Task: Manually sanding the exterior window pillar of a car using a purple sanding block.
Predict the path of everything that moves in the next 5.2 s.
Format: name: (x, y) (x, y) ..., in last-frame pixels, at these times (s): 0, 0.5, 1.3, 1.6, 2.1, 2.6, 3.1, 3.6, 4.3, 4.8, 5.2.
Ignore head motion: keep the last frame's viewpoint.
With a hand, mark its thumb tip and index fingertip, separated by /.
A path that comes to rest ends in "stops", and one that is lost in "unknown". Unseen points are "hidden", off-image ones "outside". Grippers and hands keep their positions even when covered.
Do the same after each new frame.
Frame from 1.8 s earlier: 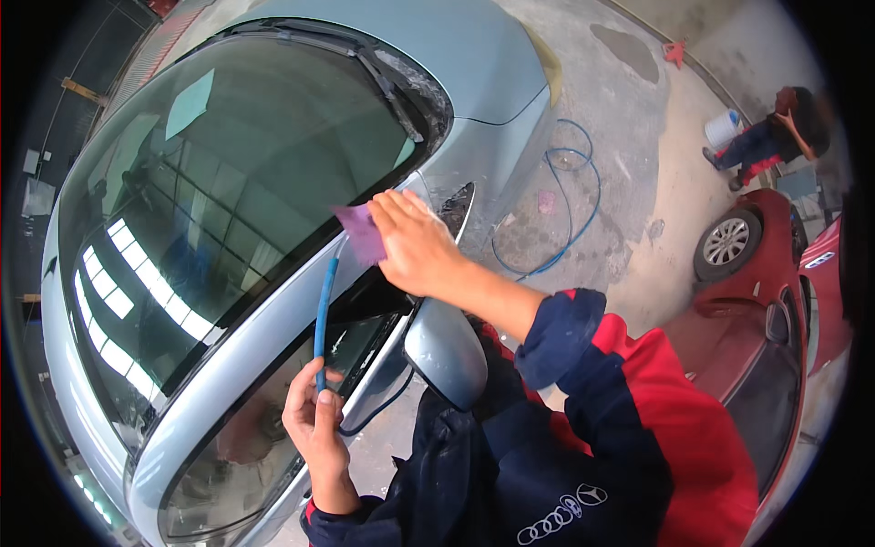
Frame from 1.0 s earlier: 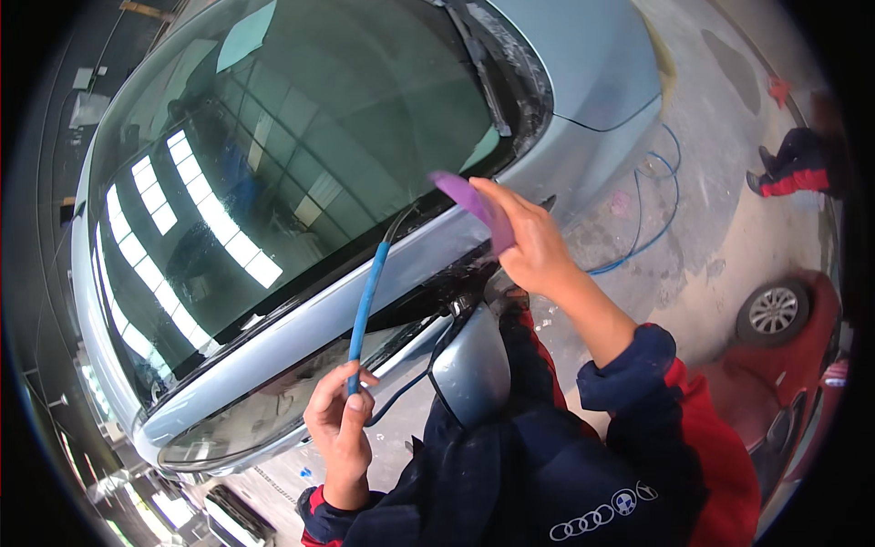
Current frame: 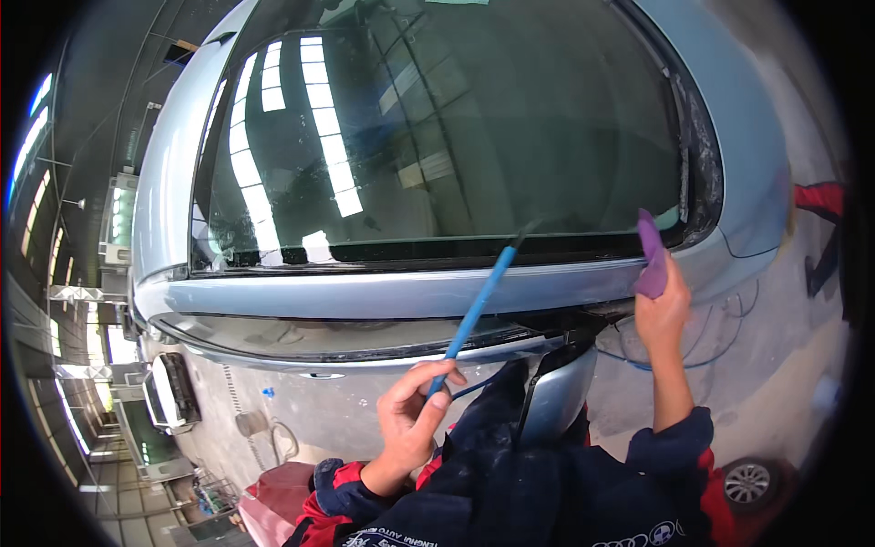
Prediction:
purple sandpaper sheet: (651, 256) (339, 325) (603, 287) (608, 277) (586, 278) (607, 287) (629, 294) (639, 302) (606, 295) (612, 289) (607, 296)
blue water hose: (470, 319) (322, 360) (520, 327) (532, 319) (523, 321) (543, 324) (546, 338) (557, 338) (559, 334) (546, 328) (548, 333)
left hand: (443, 399)/(447, 362) (321, 408)/(321, 376) (465, 391)/(478, 365) (493, 387)/(495, 358) (489, 403)/(484, 365) (506, 401)/(501, 364) (505, 402)/(510, 373) (516, 399)/(517, 371) (520, 408)/(519, 373) (511, 406)/(507, 367) (509, 409)/(509, 373)
right hand: (645, 283)/(657, 246) (371, 341)/(348, 272) (611, 318)/(643, 275) (615, 308)/(650, 263) (602, 306)/(633, 263) (614, 314)/(649, 276) (624, 319)/(663, 273) (634, 334)/(669, 281) (611, 325)/(647, 279) (616, 317)/(654, 270) (610, 321)/(648, 276)

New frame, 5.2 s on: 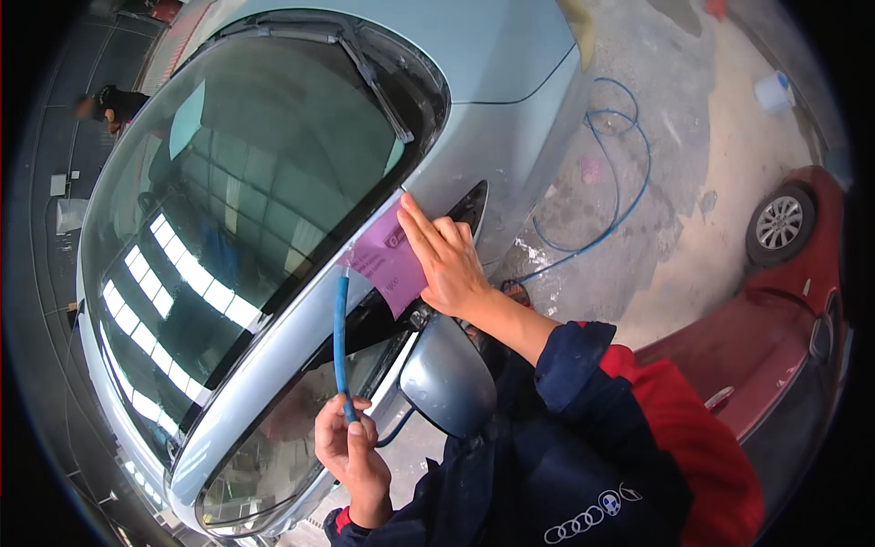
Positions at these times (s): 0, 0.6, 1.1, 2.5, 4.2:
purple sandpaper sheet: (390, 260) (386, 251) (394, 270) (249, 325) (395, 225)
blue water hose: (339, 342) (338, 344) (327, 347) (246, 443) (278, 413)
left hand: (354, 422)/(339, 393) (353, 422)/(339, 395) (345, 427)/(331, 399) (264, 484)/(254, 459) (302, 452)/(288, 429)
right hand: (425, 271)/(405, 210) (428, 270)/(405, 207) (427, 284)/(407, 223) (261, 349)/(293, 312) (366, 261)/(376, 237)

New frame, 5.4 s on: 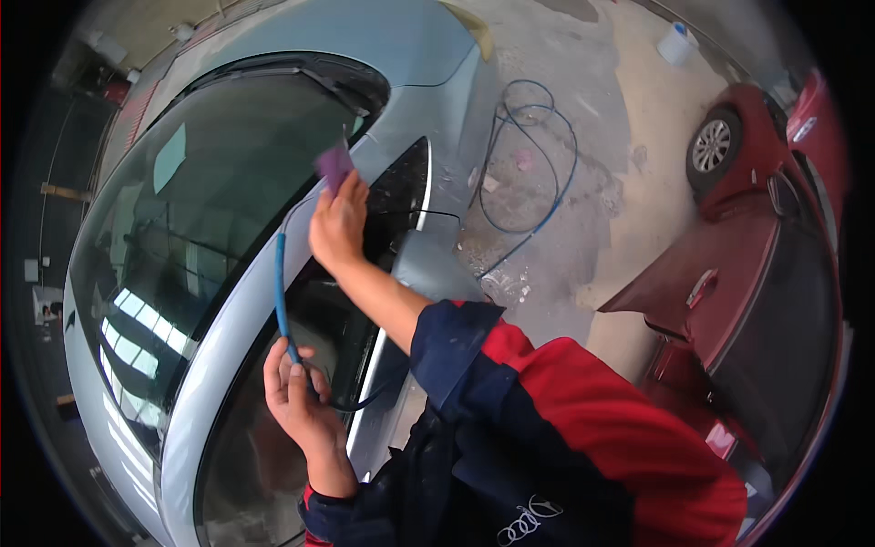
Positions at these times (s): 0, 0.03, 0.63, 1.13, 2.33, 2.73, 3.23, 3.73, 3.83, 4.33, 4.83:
purple sandpaper sheet: (335, 168) (329, 173) (361, 155) (357, 155) (253, 273) (283, 201) (315, 177) (287, 254) (316, 173) (288, 246) (315, 179)
blue water hose: (280, 298) (280, 298) (298, 299) (306, 302) (248, 406) (247, 384) (262, 347) (266, 340) (263, 336) (274, 337) (268, 342)
left hand: (297, 365)/(283, 339) (297, 366)/(282, 341) (316, 365)/(302, 342) (323, 363)/(309, 341) (278, 460)/(262, 435) (273, 445)/(257, 418) (283, 413)/(268, 386) (288, 398)/(274, 373) (284, 395)/(270, 371) (292, 394)/(279, 370) (295, 405)/(280, 381)
right hand: (317, 203)/(351, 180) (314, 208)/(348, 184) (344, 181)/(366, 171) (352, 180)/(372, 168) (268, 298)/(289, 247) (288, 249)/(300, 200) (304, 225)/(319, 188) (307, 263)/(313, 212) (318, 227)/(330, 180) (304, 265)/(317, 217) (311, 236)/(330, 192)

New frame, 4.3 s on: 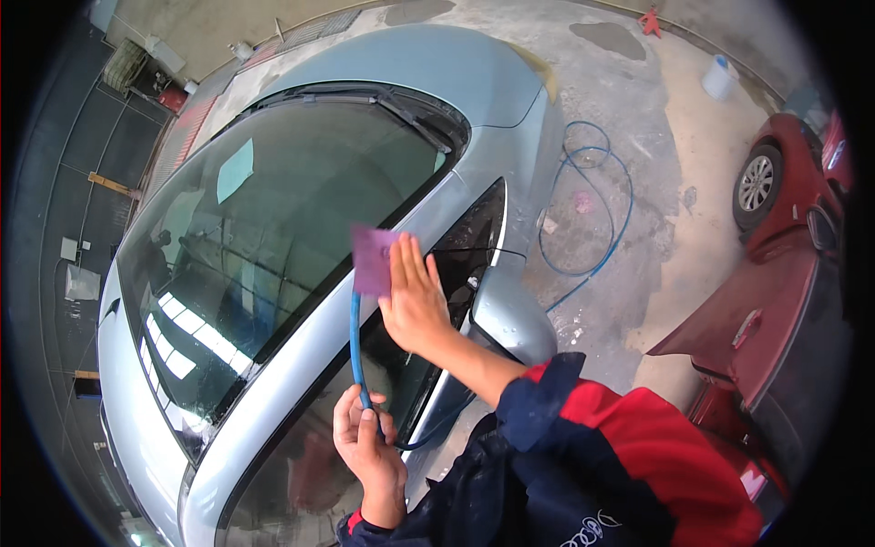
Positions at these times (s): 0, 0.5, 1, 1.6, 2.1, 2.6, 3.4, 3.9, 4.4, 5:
purple sandpaper sheet: (375, 261) (409, 199) (401, 219) (415, 184) (428, 169) (392, 218) (427, 189) (362, 291) (414, 214) (411, 222)
blue water hose: (355, 349) (348, 353) (350, 354) (363, 339) (328, 376) (308, 415) (346, 370) (336, 367) (324, 395) (324, 412)
left hand: (367, 407)/(354, 382) (367, 418)/(354, 392) (366, 416)/(353, 390) (379, 403)/(365, 380) (353, 436)/(338, 413) (332, 474)/(319, 449) (357, 437)/(346, 410) (351, 433)/(337, 408) (343, 458)/(329, 431) (340, 470)/(329, 443)
right hand: (389, 282)/(407, 236) (399, 254)/(422, 213) (398, 261)/(420, 215) (405, 242)/(425, 203) (427, 207)/(436, 181) (383, 282)/(387, 235) (416, 231)/(440, 200) (371, 313)/(395, 260) (380, 261)/(417, 238) (370, 264)/(409, 245)

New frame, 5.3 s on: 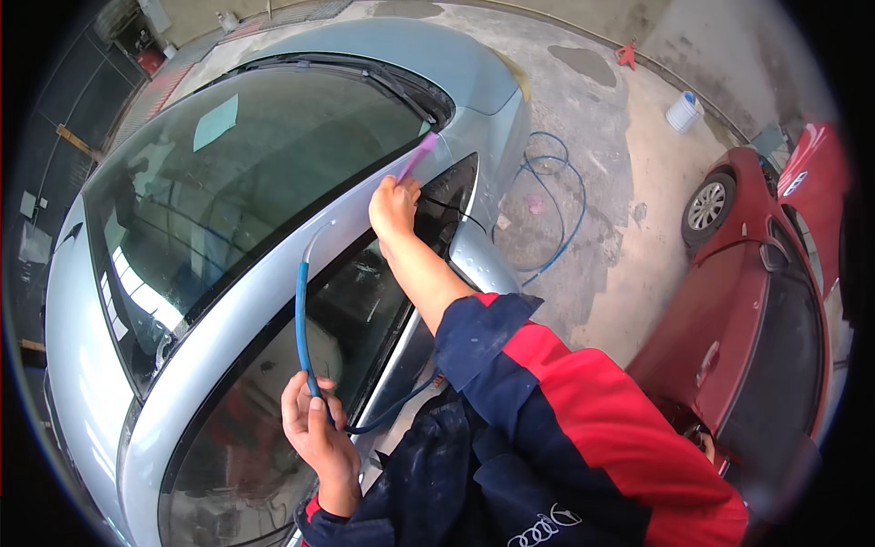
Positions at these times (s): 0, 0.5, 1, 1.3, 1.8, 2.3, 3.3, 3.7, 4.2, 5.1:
purple sandpaper sheet: (417, 156) (385, 171) (408, 211) (449, 141) (424, 164) (390, 185) (423, 156) (410, 181) (406, 176) (382, 199)
blue water hose: (301, 328) (282, 368) (285, 364) (310, 358) (375, 306) (400, 280) (421, 239) (407, 244) (401, 261) (398, 273)
left hand: (317, 398)/(302, 370) (307, 430)/(292, 405) (312, 426)/(297, 401) (347, 416)/(329, 397) (429, 352)/(405, 343) (451, 314)/(426, 312) (469, 271)/(451, 270) (458, 275)/(436, 275) (457, 289)/(434, 292) (450, 302)/(428, 303)
right hand: (380, 179)/(406, 179) (368, 201)/(387, 193) (417, 229)/(412, 211) (453, 121)/(441, 116) (451, 187)/(409, 189) (421, 204)/(381, 210) (441, 182)/(409, 190) (439, 200)/(402, 206) (427, 203)/(390, 209) (412, 223)/(371, 225)

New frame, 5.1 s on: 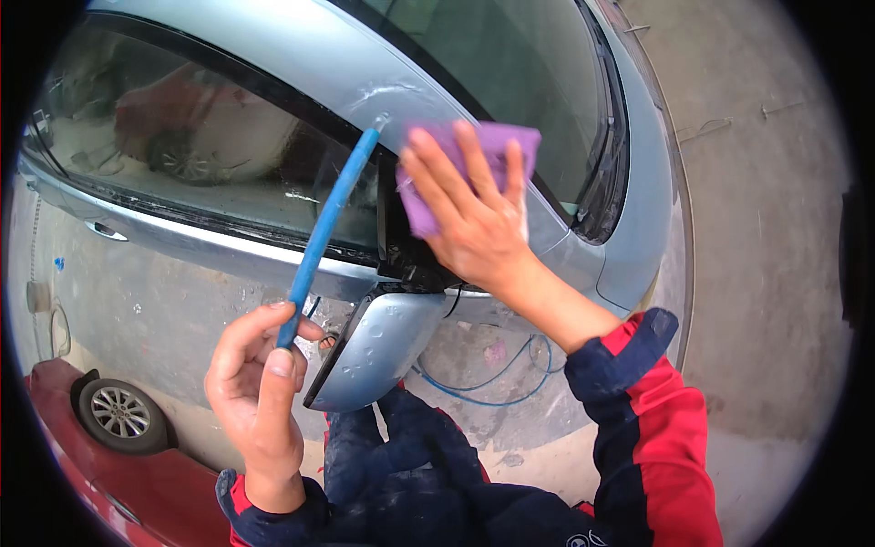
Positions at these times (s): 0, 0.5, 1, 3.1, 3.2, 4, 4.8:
purple sandpaper sheet: (465, 171) (502, 196) (518, 211) (445, 151) (442, 152) (504, 195) (432, 126)
blue water hose: (323, 230) (338, 217) (374, 220) (314, 211) (306, 217) (339, 220) (253, 185)
left hand: (281, 352)/(283, 298) (287, 352)/(286, 295) (318, 343)/(317, 291) (269, 341)/(272, 282) (267, 347)/(269, 287) (288, 348)/(288, 290) (221, 322)/(221, 271)
right hand: (438, 226)/(418, 161) (474, 238)/(455, 182) (476, 248)/(464, 190) (414, 206)/(383, 139) (425, 210)/(394, 145) (460, 231)/(439, 175) (410, 190)/(377, 113)

